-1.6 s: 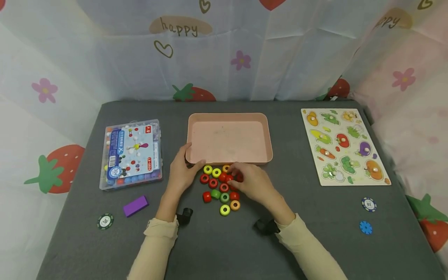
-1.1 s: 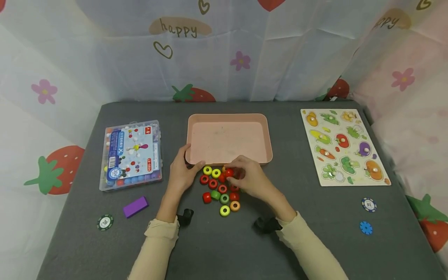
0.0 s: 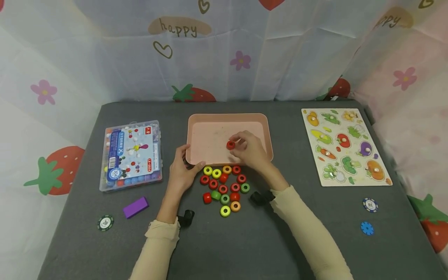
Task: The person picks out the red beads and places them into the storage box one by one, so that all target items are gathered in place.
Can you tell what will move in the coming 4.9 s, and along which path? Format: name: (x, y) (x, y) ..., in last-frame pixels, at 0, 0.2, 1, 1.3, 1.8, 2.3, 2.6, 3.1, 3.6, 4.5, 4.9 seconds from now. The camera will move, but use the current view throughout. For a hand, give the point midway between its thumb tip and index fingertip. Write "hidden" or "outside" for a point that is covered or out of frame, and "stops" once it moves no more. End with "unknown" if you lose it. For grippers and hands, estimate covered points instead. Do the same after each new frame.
red bead: (223, 178) (223, 178) (223, 177) (225, 168) (242, 145) stops
red bead: (236, 170) (236, 170) (236, 170) (236, 170) (236, 170) (236, 170) (236, 170) (236, 170) (235, 174) (236, 150) (233, 148)
right hand: (227, 146) (228, 155) (219, 176) (222, 168) (236, 144) (237, 146) (235, 150) (234, 171) (232, 173) (232, 151) (229, 149)

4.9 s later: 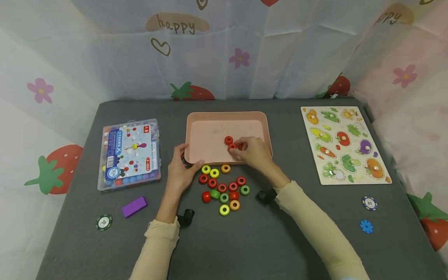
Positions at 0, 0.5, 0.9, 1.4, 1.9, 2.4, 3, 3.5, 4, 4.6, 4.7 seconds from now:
red bead: (212, 183) (212, 183) (212, 182) (216, 165) (225, 167) (232, 155) (238, 137) stops
red bead: (203, 179) (203, 179) (203, 179) (203, 179) (203, 179) (203, 179) (203, 179) (203, 179) (203, 179) (213, 162) (217, 153)
right hand: (228, 147) (216, 162) (209, 181) (215, 163) (220, 168) (226, 156) (232, 137) (214, 160) (202, 178) (211, 162) (215, 154)

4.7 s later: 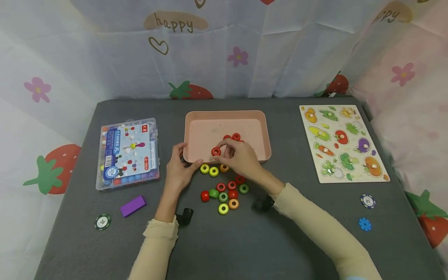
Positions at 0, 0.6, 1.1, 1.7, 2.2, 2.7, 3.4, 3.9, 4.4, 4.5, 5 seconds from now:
red bead: (216, 152) (223, 146) stops
red bead: (204, 196) (204, 196) (204, 196) (205, 191) (224, 153) stops
red bead: (232, 185) (232, 185) (232, 185) (232, 185) (232, 185) (232, 185) (232, 185) (229, 180) (237, 148) (238, 149) (231, 149)
right hand: (214, 153) (220, 147) (208, 180) (202, 188) (220, 154) (225, 151) (226, 179) (224, 178) (232, 149) stops

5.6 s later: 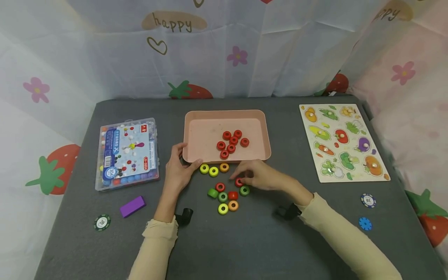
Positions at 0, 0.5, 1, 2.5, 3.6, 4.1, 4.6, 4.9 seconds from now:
red bead: (239, 182) (239, 181) (237, 158) (236, 141) stops
red bead: (220, 187) (220, 187) (220, 187) (220, 187) (241, 151) (233, 146) stops
right hand: (232, 177) (234, 181) (232, 158) (220, 183) (236, 151) (234, 149) (227, 174) (226, 192)

